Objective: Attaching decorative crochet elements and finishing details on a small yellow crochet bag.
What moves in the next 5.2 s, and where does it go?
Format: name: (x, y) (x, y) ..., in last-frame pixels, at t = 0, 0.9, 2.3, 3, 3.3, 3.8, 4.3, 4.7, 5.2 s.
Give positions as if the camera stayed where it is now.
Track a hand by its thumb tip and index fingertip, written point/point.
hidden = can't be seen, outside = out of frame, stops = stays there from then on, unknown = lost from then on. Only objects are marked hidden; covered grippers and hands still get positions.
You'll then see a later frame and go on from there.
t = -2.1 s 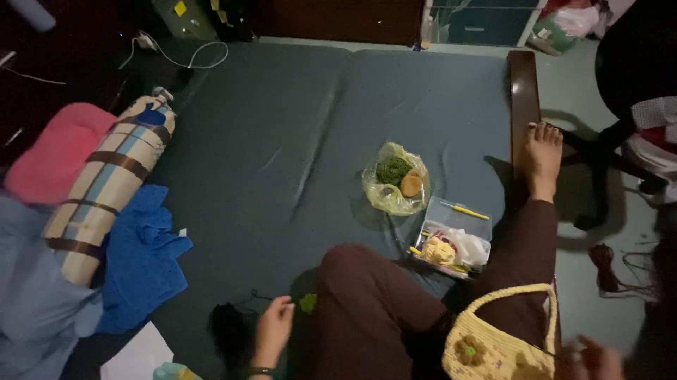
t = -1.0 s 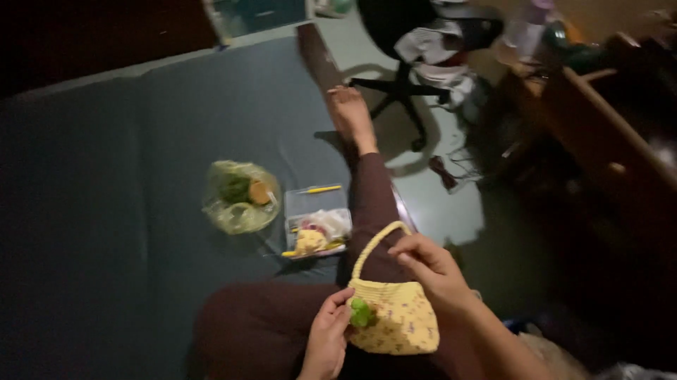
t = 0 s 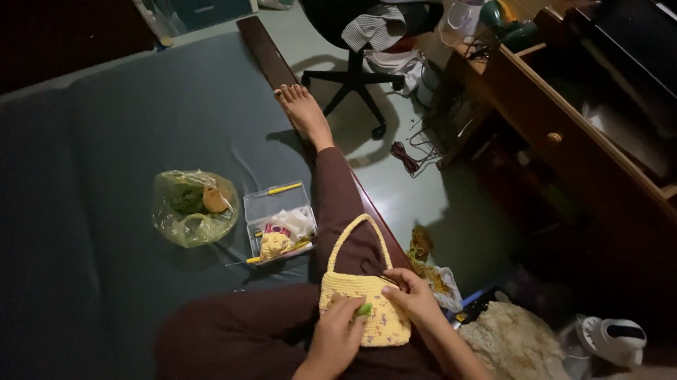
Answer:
yellow crochet bag: (366, 311) (364, 309) (365, 309) (373, 309) (379, 316) (376, 310) (373, 310) (386, 312) (385, 313)
green crochet flower: (363, 309) (367, 311) (369, 309) (371, 311) (377, 317) (377, 315) (380, 312) (391, 315) (389, 315)
needle with dark thread: (384, 274) hidden (380, 327) (422, 243) (412, 225) hidden hidden hidden hidden
left hand: (359, 319)/(362, 299) (334, 290)/(337, 279) (358, 299)/(356, 285) (355, 304)/(363, 285) (363, 306)/(373, 295) (368, 315)/(373, 301) (383, 350)/(382, 327) (385, 363)/(387, 324) (382, 354)/(387, 323)
right hand: (384, 292)/(384, 275) (378, 325)/(374, 314) (378, 330)/(373, 314) (431, 248)/(424, 244) (417, 228)/(411, 222) (386, 277)/(381, 281) (392, 280)/(390, 285) (407, 295)/(406, 303) (413, 302)/(405, 308)

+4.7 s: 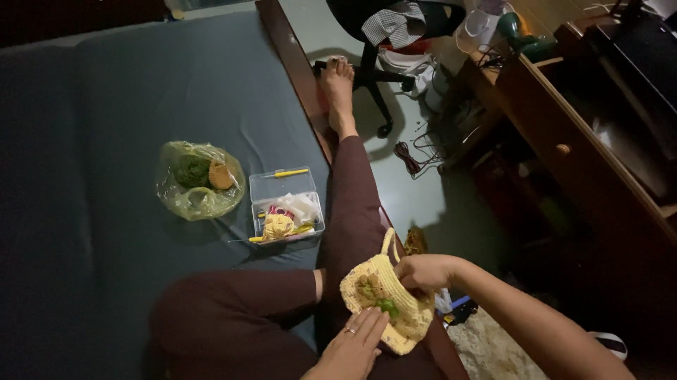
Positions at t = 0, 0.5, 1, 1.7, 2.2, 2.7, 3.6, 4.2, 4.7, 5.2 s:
left hand: (379, 354)/(384, 316) (376, 345)/(385, 315) (377, 345)/(383, 313) (378, 347)/(385, 319) (378, 348)/(384, 319) (379, 349)/(384, 320) (379, 349)/(383, 317) (377, 352)/(378, 332) (380, 347)/(381, 320) (383, 327)/(386, 317)
right hand: (407, 289)/(405, 297) (411, 297)/(403, 302) (398, 289)/(396, 290) (401, 304)/(397, 308) (401, 303)/(393, 308) (405, 302)/(390, 304) (396, 288)/(386, 282) (375, 305)/(372, 297) (387, 326)/(386, 317) (434, 279)/(422, 273)

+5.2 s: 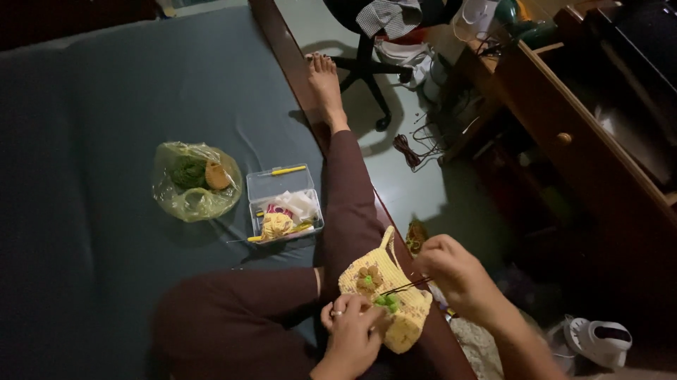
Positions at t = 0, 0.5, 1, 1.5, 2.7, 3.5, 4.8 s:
green crochet flower: (386, 303) (382, 310) (384, 317) (384, 325) (383, 329) (376, 320) (389, 306)
needle with dark thread: (421, 277) (385, 298) (381, 310) (380, 319) (380, 323) (375, 310) (412, 305)
left hand: (383, 325)/(385, 315) (378, 317)/(374, 314) (378, 328)/(378, 313) (373, 330)/(379, 323) (375, 332)/(377, 328) (368, 322)/(366, 320) (382, 305)/(374, 307)
right hand: (430, 276)/(418, 271) (400, 295)/(387, 296) (393, 309)/(385, 311) (388, 318)/(384, 320) (388, 323)/(383, 325) (387, 319)/(381, 304) (434, 332)/(430, 336)

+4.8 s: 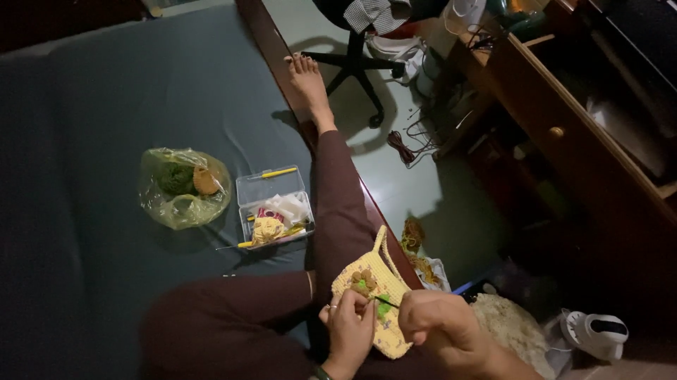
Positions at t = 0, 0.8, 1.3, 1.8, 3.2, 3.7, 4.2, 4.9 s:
yellow crochet bag: (374, 304) (375, 303) (378, 313) (378, 313) (377, 306) (375, 307) (374, 306) (346, 286)
green crochet flower: (382, 306) (380, 304) (379, 314) (379, 314) (377, 306) (376, 307) (375, 305) (345, 286)
needle with dark thread: (400, 308) (384, 288) (377, 274) (372, 276) (387, 278) (406, 268) (414, 296) (367, 312)
left hand: (374, 305)/(366, 307) (373, 303)/(372, 301) (377, 299)/(376, 276) (369, 300)/(367, 302) (376, 305)/(373, 283) (373, 306)/(371, 287) (371, 310)/(359, 279) (317, 276)/(314, 267)
right hand: (423, 335)/(417, 340) (406, 280)/(402, 278) (387, 276)/(381, 271) (386, 279)/(379, 275) (395, 281)/(390, 280) (423, 271)/(414, 272) (454, 294)/(458, 301) (353, 350)/(345, 325)

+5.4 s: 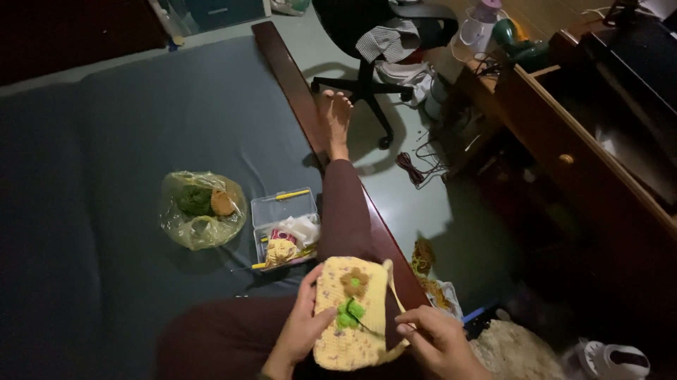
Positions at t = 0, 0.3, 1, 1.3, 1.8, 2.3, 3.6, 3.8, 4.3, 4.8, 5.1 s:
yellow crochet bag: (351, 312) (341, 320) (352, 285) (351, 284) (346, 300) (355, 308) (354, 315) (352, 314) (351, 314) (344, 313) (340, 315)
green crochet flower: (350, 313) (338, 326) (352, 282) (354, 279) (355, 298) (352, 303) (354, 311) (354, 310) (350, 307) (341, 307) (338, 308)
needle with dark thread: (398, 329) (404, 320) (374, 304) (373, 304) (361, 334) hidden hidden hidden hidden (354, 327) (352, 328)
left hand: (332, 318)/(325, 269) (329, 305)/(364, 280) (346, 333)/(350, 323) (337, 315)/(346, 306) (338, 301)/(338, 284) (341, 307)/(353, 298) (337, 314)/(350, 304) (337, 312)/(352, 303) (348, 320)/(343, 299) (340, 322)/(334, 300) (337, 321)/(327, 300)
right hand: (406, 330)/(401, 323) (408, 319)/(401, 303) (372, 313)/(379, 277) (371, 316)/(379, 283) (359, 346)/(369, 311) (364, 339)/(360, 321) (361, 324)/(351, 304) (358, 312)/(356, 311) (358, 303)/(355, 288) (375, 346)/(365, 336) (373, 348)/(363, 337)

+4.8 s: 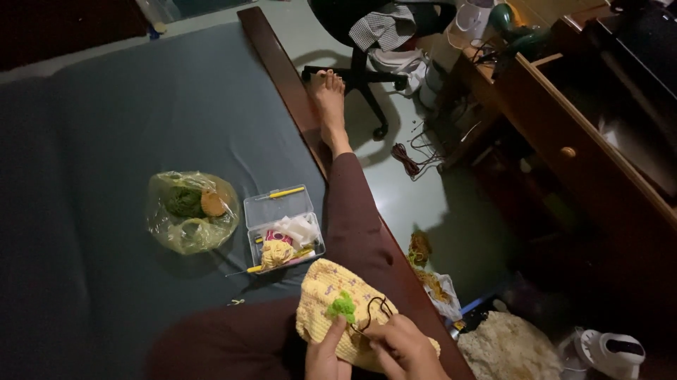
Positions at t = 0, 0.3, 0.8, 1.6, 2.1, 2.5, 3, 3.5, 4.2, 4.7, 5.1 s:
needle with dark thread: (357, 329) (355, 330) (356, 329) (355, 327) (355, 327) (357, 328) (357, 330) (355, 331) (394, 337) (442, 344) (459, 342)
left hand: (341, 322)/(334, 299) (338, 321)/(327, 300) (336, 320)/(325, 304) (336, 320)/(337, 309) (336, 320)/(336, 310) (339, 322)/(337, 308) (340, 323)/(337, 307) (342, 327)/(337, 309) (342, 320)/(342, 324) (343, 316)/(342, 308) (342, 312)/(348, 303)
right hand: (378, 348)/(368, 338) (376, 350)/(366, 339) (366, 346)/(363, 336) (367, 334)/(365, 334) (368, 335)/(363, 332) (374, 334)/(363, 329) (370, 334)/(362, 332) (361, 334)/(367, 328) (353, 339)/(358, 345) outside outside

